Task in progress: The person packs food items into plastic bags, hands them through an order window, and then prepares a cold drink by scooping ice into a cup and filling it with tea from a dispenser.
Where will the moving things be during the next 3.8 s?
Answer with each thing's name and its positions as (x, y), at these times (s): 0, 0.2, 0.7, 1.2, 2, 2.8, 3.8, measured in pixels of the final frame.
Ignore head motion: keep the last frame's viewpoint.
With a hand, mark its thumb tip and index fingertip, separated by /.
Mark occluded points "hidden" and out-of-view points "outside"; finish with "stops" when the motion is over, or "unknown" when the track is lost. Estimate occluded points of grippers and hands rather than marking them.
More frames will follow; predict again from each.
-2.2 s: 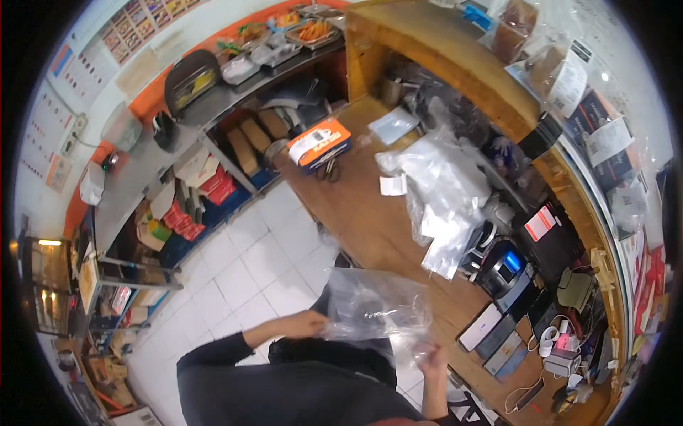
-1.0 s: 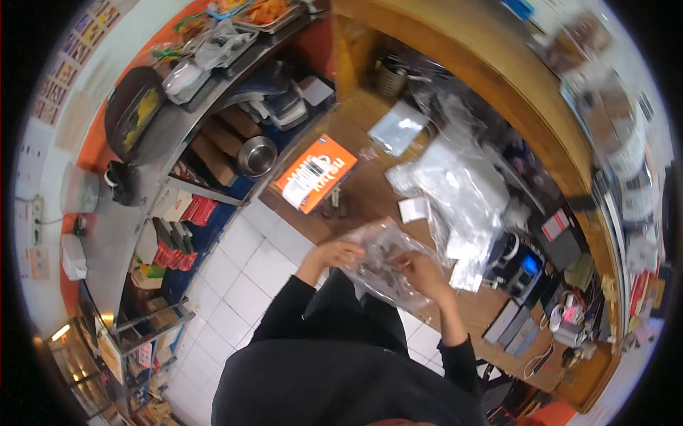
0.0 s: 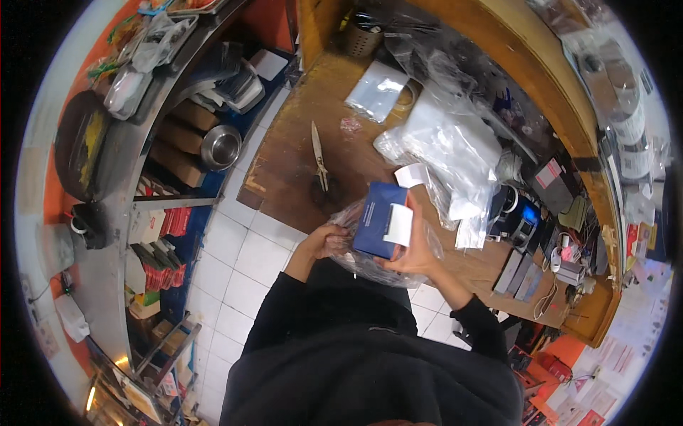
clear plastic bag: (374, 256) (374, 243) (415, 239) (420, 234) (433, 245) (466, 275) (392, 255)
orange and navy food box: (384, 220) (376, 248) (425, 246) (421, 246) (431, 246) (469, 275) (406, 247)
left hand: (346, 228)/(348, 230) (333, 226)/(347, 199) (396, 226)/(390, 212) (392, 225)/(387, 218) (408, 234)/(409, 214) (453, 332)/(471, 301) (373, 251)/(371, 238)
right hand: (379, 263)/(402, 196) (384, 279)/(398, 224) (423, 244)/(427, 208) (432, 260)/(430, 243) (476, 259)/(480, 260) (468, 286)/(484, 262) (454, 274)/(459, 261)

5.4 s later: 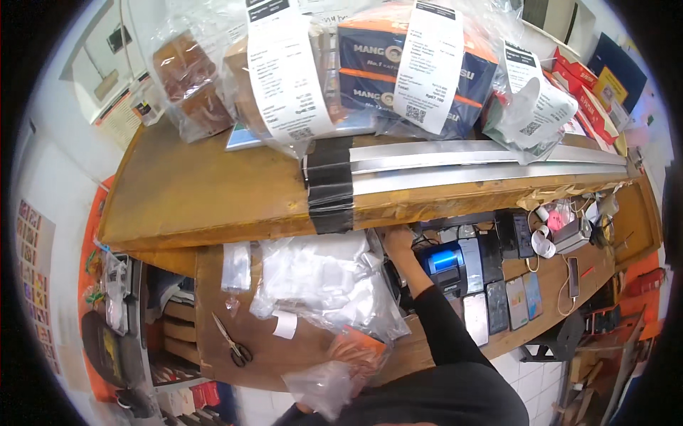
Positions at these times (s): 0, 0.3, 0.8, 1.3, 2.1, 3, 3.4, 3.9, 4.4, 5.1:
clear plastic bag: (341, 371) (311, 375) (306, 364) (310, 344) (289, 358) (294, 357) (288, 367) (287, 367) (293, 367) (285, 375)
orange and navy food box: (357, 354) (329, 360) (313, 355) (329, 354) (305, 369) (306, 359) (298, 364) (299, 364) (302, 363) (295, 362)
left hand: (356, 369)/(353, 357) (341, 369)/(337, 357) (323, 365)/(318, 355) (317, 334)/(317, 328) (298, 354)/(303, 354) (292, 361)/(290, 357) (302, 367)/(300, 362) (292, 366)/(293, 361) (301, 365)/(295, 359) (265, 347)/(244, 343)
right hand: (384, 233)/(386, 228) (388, 234)/(392, 227) (435, 219)/(438, 214) (327, 332)/(328, 329) (326, 385)/(326, 381) (303, 379)/(301, 379) (304, 369)/(305, 368) (304, 372)/(303, 368) (303, 365)/(303, 360) (467, 257)/(463, 247)

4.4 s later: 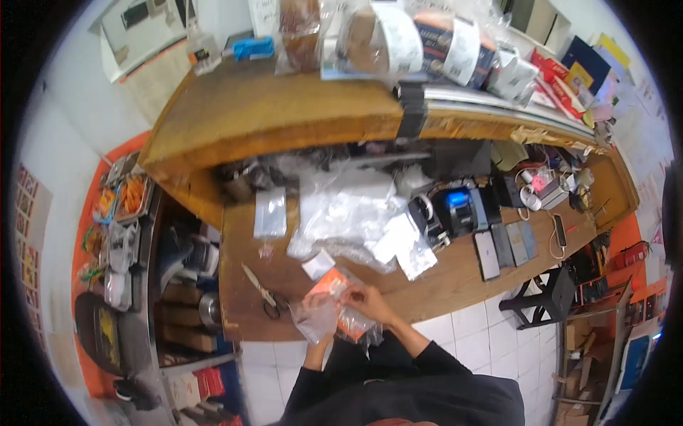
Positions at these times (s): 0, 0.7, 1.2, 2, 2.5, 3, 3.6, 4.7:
clear plastic bag: (333, 307) (340, 294) (384, 269) stops
orange and navy food box: (341, 304) (342, 297) hidden hidden hidden hidden hidden (344, 280)
white paper receipt: hidden hidden hidden hidden hidden hidden (514, 23) (519, 197)
left hand: (338, 307)/(331, 303) (312, 281)/(289, 280) (287, 144)/(248, 155) (268, 69)/(272, 72) (274, 68)/(265, 79) (284, 74)/(268, 80) (286, 78)/(274, 84) (513, 178)/(512, 147)
right hand: (344, 302)/(344, 298) (490, 160)/(486, 156) (516, 31)/(512, 31) (481, 51)/(480, 50) (506, 32)/(495, 34) (505, 40)/(499, 39) (512, 33)/(518, 37) (521, 209)/(513, 204)

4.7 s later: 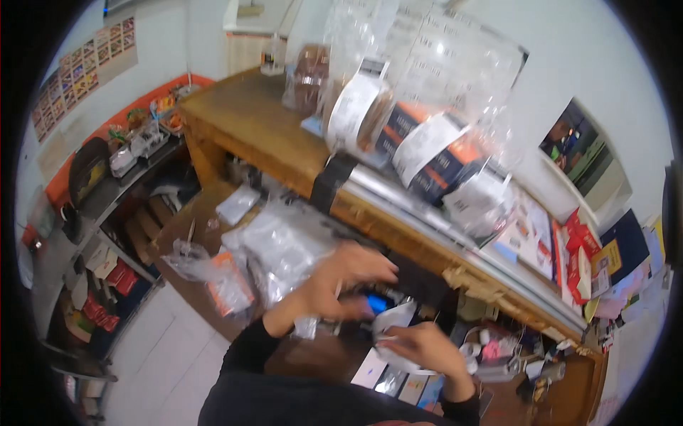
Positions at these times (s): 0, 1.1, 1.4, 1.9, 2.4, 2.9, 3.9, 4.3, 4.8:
clear plastic bag: (217, 277) (217, 277) (217, 277) (202, 272) (203, 270) (422, 310) (553, 214) (574, 235) (574, 235)
orange and navy food box: (229, 283) (229, 283) (229, 283) (229, 283) (223, 279) (429, 351) (546, 225) (573, 238) (573, 238)
white paper receipt: (397, 335) (320, 349) (314, 353) (240, 309) (240, 318) (455, 377) hidden hidden hidden
left hand: (373, 303)/(391, 271) (328, 345)/(330, 344) (319, 342)/(314, 343) (228, 312)/(221, 324) (223, 272)/(223, 273) (232, 261)/(245, 272) (333, 324)/(340, 327) (405, 384)/(408, 388) (418, 418)/(418, 420)
right hand: (387, 348)/(385, 337) (326, 364)/(323, 369) (316, 364)/(313, 367) (253, 298)/(262, 286) (223, 285)/(224, 270) (469, 292)/(470, 278) (566, 209)/(574, 201) (461, 401)/(461, 395) outside

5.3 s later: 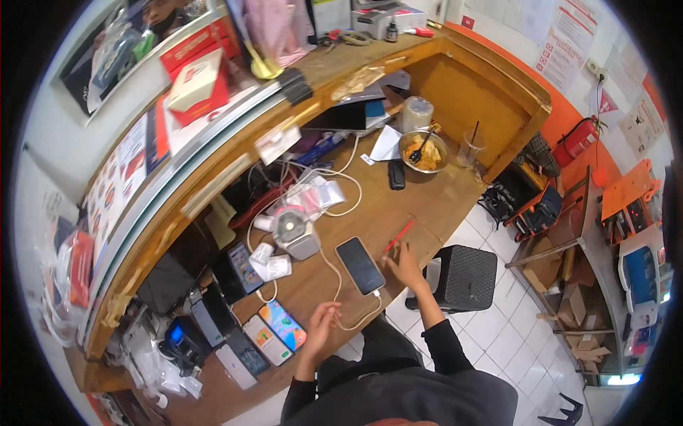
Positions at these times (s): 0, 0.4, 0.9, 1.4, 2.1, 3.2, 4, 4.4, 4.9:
clear plastic cup with black straw: (470, 150) (475, 145) (453, 187) (472, 357) outside (590, 405) hidden hidden hidden
left hand: (332, 310)/(339, 306) (357, 306)/(361, 304) (392, 266)/(383, 246) (456, 377)/(476, 340) outside (587, 404)/(581, 408) (615, 390)/(615, 390) unknown
right hand: (386, 259)/(399, 238) (467, 155)/(488, 142) (435, 204)/(449, 182) (467, 358)/(471, 347) outside (588, 408)/(591, 405) unknown

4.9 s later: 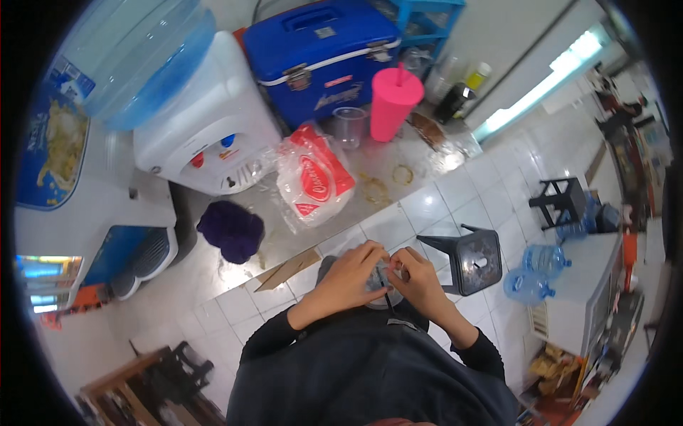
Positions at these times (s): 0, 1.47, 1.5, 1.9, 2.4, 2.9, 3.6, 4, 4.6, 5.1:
clear plastic cup with black straw: (382, 283) (358, 266) (357, 264) (361, 245) (413, 208) (410, 175) (326, 148) (327, 112) (316, 111) (311, 106)
blue cooler lid: (320, 37) (320, 37) (320, 37) (320, 37) (320, 37) (320, 37) (313, 30) outside stops
metal ice scoop: hidden hidden hidden hidden hidden hidden hidden (310, 14) (314, 24) (303, 26)
left hand: (385, 287)/(388, 258) (345, 231)/(352, 230) (345, 229)/(352, 229) (287, 217)/(295, 220) (387, 147)/(384, 146) (399, 206)/(401, 147) (358, 159)/(311, 129) (352, 130)/(315, 91) (339, 125)/(306, 93) (331, 124)/(296, 88)
right hand: (392, 273)/(396, 266) (368, 251)/(383, 251) (367, 250)/(382, 250) (384, 237)/(391, 253) (431, 209)/(433, 224) (429, 163)/(429, 174) (379, 61)/(366, 45) outside (355, 24)/(349, 19) (340, 22)/(332, 19)

